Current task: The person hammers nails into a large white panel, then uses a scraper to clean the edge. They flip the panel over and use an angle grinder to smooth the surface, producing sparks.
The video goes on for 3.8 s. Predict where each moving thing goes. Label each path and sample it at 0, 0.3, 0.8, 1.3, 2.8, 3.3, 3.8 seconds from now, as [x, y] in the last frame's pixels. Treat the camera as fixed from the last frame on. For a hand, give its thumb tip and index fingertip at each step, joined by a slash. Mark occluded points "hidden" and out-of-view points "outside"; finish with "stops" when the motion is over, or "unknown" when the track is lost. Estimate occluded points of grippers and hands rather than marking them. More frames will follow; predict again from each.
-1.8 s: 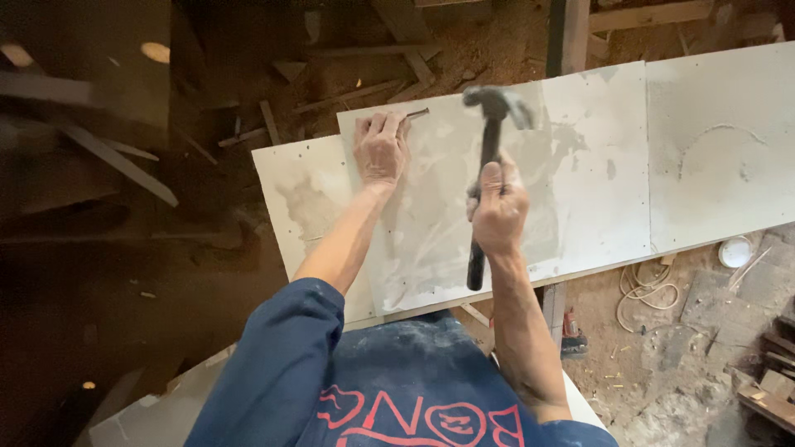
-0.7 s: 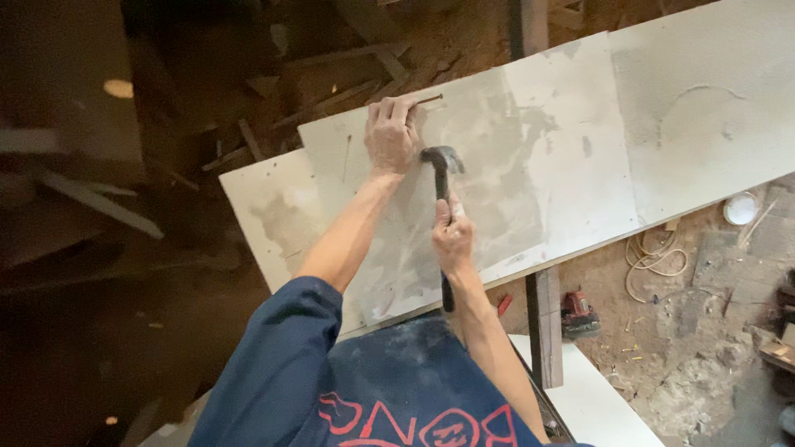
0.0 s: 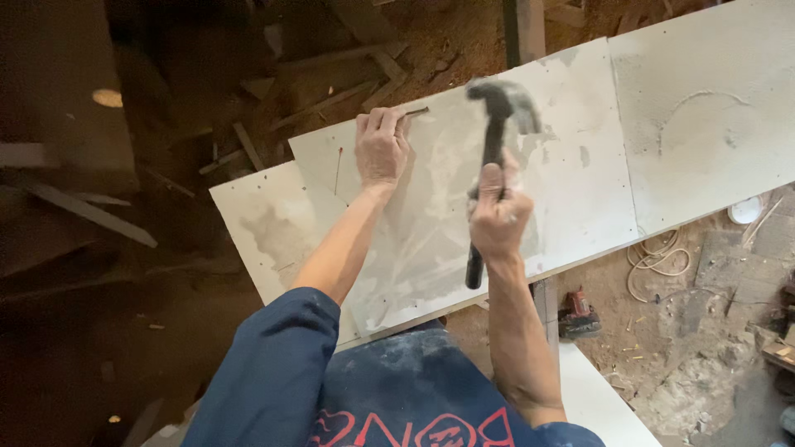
claw hammer with black handle: [492, 155] [463, 160] [482, 203] [495, 202] [532, 179] [562, 162] [567, 116]
long steel nail: [415, 113] [414, 111] [420, 110] [483, 90] [551, 76] [551, 69] [546, 67]
left hand: [406, 115]/[402, 114] [404, 118]/[403, 116] [412, 113]/[404, 114] [474, 91]/[470, 92] [537, 77]/[535, 75] [543, 67]/[539, 67] [536, 67]/[535, 67]
right hand: [489, 175]/[490, 154] [458, 150]/[458, 149] [479, 205]/[486, 192] [495, 203]/[494, 193] [537, 177]/[536, 168] [564, 162]/[554, 152] [572, 113]/[558, 132]

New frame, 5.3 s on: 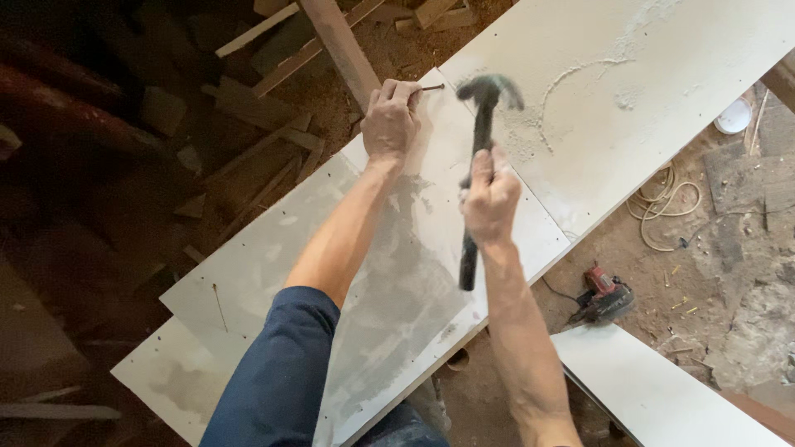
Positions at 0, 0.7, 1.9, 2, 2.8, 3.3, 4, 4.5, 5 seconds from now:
claw hammer with black handle: [481, 151] [484, 191] [513, 228] [534, 214] [492, 283] [492, 286] [512, 231] [498, 315] [504, 318]
long steel nail: [429, 88] [425, 91] [461, 143] [461, 142] [463, 142] [495, 185] [491, 184] [492, 181] [515, 214]
left hand: [418, 88]/[414, 90] [418, 92]/[413, 91] [449, 139]/[446, 141] [448, 139]/[446, 139] [452, 140]/[448, 140] [480, 182]/[479, 180] [479, 181]/[478, 181] [479, 181]/[477, 179] [500, 214]/[499, 212]
right hand: [482, 151]/[474, 139] [483, 189]/[473, 213] [516, 232]/[508, 209] [536, 227]/[531, 200] [490, 286]/[489, 272] [493, 290]/[495, 273] [514, 235]/[518, 226] [497, 316]/[505, 301] [504, 322]/[503, 304]

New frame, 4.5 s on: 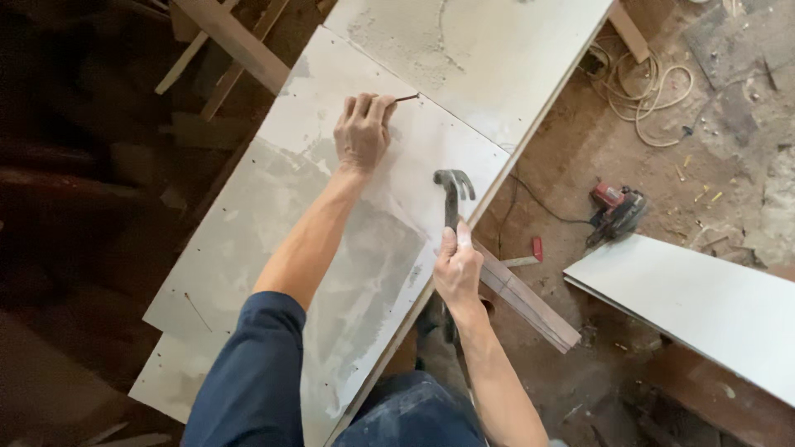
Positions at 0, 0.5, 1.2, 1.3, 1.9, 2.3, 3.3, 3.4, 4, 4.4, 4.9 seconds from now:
claw hammer with black handle: [451, 226] [458, 228] [518, 177] [469, 175] [479, 259] [482, 260] [525, 248] [513, 261] [553, 228] [517, 235] [491, 324]
long steel nail: [404, 98] [439, 125] [440, 128] [438, 130] [453, 147] [484, 162] [480, 158] [481, 158] [485, 161] [483, 161] [471, 159]
left hand: [391, 103]/[389, 101] [424, 129]/[423, 128] [427, 133]/[426, 131] [424, 136]/[426, 131] [438, 148]/[438, 148] [468, 165]/[469, 162] [466, 161]/[465, 159] [466, 162]/[465, 160] [473, 162]/[473, 160] [473, 165]/[472, 162] [456, 163]/[453, 162]
right hand: [447, 226]/[456, 212] [456, 231]/[457, 216] [500, 179]/[503, 157] [468, 180]/[478, 174] [477, 262]/[484, 244] [482, 266]/[484, 249] [526, 249]/[524, 236] [514, 259]/[509, 247] [547, 240]/[548, 215] [516, 241]/[521, 225] [491, 330]/[490, 311]

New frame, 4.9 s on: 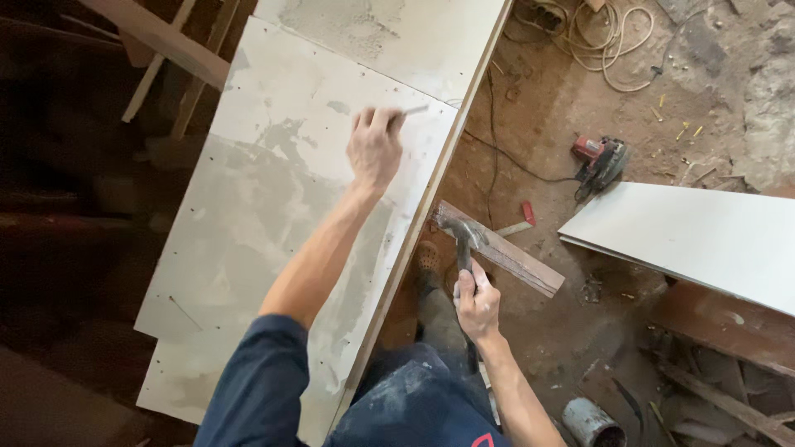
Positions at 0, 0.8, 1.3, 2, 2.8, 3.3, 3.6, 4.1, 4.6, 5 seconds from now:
claw hammer with black handle: [465, 267] [452, 266] [407, 216] [372, 165] [387, 217] [351, 205] [338, 207] [377, 249] [373, 284] [336, 307]
long steel nail: [414, 110] [351, 156] [308, 126] [305, 128] [287, 185] [287, 184] [283, 187] [286, 171] [269, 264] [266, 267]
left hand: [400, 117]/[398, 117] [339, 163]/[339, 162] [296, 135]/[294, 132] [293, 142]/[293, 134] [277, 195]/[273, 192] [276, 191]/[274, 190] [274, 194]/[272, 192] [270, 179]/[275, 183] [255, 273]/[254, 272] [256, 276]/[253, 274]
right hand: [464, 272]/[463, 256] [449, 269]/[448, 254] [404, 218]/[398, 204] [363, 166]/[375, 151] [380, 220]/[387, 204] [345, 224]/[355, 190] [327, 214]/[337, 191] [370, 258]/[383, 233] [365, 292]/[368, 276] [329, 320]/[335, 290]

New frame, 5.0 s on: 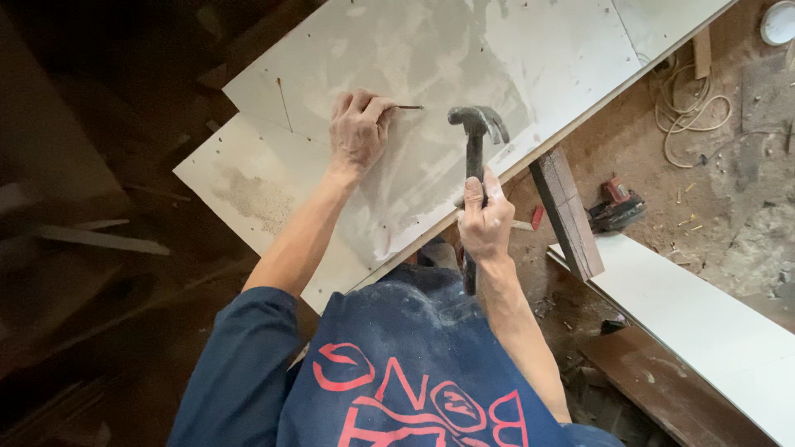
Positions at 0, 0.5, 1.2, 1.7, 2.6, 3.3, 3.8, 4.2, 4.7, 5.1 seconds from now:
claw hammer with black handle: [473, 174] [441, 153] [470, 197] [472, 193] [471, 263] [507, 263] [508, 242] [488, 254] [488, 227] [467, 213]
long steel nail: [407, 107] [407, 104] [411, 115] [351, 184] [424, 204] [448, 190] [449, 187] [453, 191] [443, 162] [349, 164]
left hand: [393, 110]/[392, 106] [392, 109]/[391, 106] [395, 121]/[394, 122] [341, 188]/[338, 187] [412, 204]/[413, 202] [433, 188]/[436, 186] [434, 187]/[434, 183] [437, 193]/[440, 188] [433, 166]/[431, 161] [337, 176]/[336, 167]
right hand: [470, 180]/[473, 161] [443, 153]/[453, 134] [465, 200]/[476, 183] [465, 193]/[475, 176] [467, 268]/[475, 249] [499, 278]/[501, 254] [501, 253]/[510, 234] [483, 263]/[492, 246] [483, 237]/[488, 220] [460, 227]/[462, 211]

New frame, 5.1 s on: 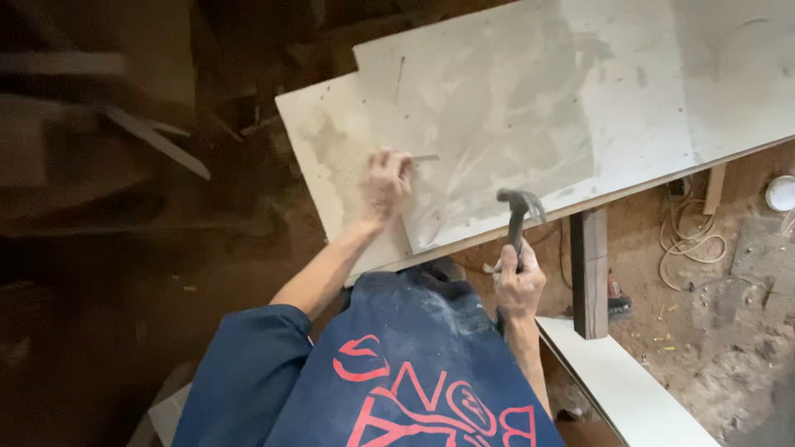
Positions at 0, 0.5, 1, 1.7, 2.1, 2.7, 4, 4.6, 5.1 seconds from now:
claw hammer with black handle: [514, 238] [472, 251] [549, 336] [584, 334] [644, 325] hidden hidden hidden hidden
long steel nail: [422, 158] [432, 215] hidden hidden hidden hidden hidden hidden hidden
large long white panel: [584, 99] [584, 99] [584, 99] [584, 99] [584, 99] [584, 99] outside [784, 13] [779, 9]
left hand: [406, 164]/[410, 156] [420, 215]/[420, 214] [533, 316]/[543, 316] [597, 334]/[595, 325] [659, 305]/[656, 297] [722, 261]/[722, 252] outside outside outside
right hand: [506, 248]/[508, 236] [455, 254]/[459, 255] [535, 331]/[544, 336] [593, 317]/[586, 323] [639, 317]/[674, 323] [653, 339]/[652, 339] outside outside outside

